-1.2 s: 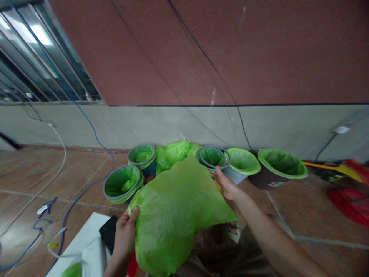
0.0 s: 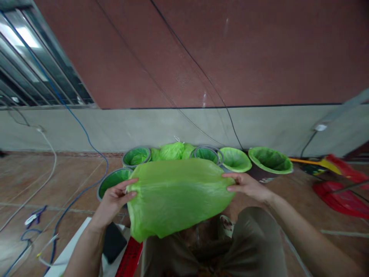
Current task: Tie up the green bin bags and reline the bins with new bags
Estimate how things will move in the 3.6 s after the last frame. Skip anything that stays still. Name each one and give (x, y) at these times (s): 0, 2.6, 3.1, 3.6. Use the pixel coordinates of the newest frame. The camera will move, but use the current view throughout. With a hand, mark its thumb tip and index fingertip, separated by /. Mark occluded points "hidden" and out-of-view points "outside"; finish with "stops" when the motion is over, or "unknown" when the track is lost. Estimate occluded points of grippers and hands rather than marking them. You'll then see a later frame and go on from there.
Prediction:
green bin bag: (179, 196) (200, 188) (197, 187) (197, 189)
left hand: (138, 193)/(139, 180) (187, 180)/(190, 178) (189, 192)/(188, 194) (189, 181)/(186, 179)

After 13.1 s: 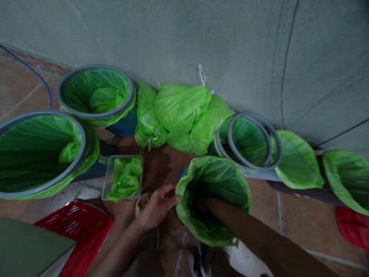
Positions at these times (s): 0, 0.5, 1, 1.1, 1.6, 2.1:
grey bin rim ring: (254, 142) (254, 142) (254, 142) (254, 142) (250, 137) (217, 182)
left hand: (182, 198)/(183, 193) (190, 184)/(184, 170) (186, 173)/(185, 174) (186, 174)/(185, 174) (191, 175)/(191, 167) unknown

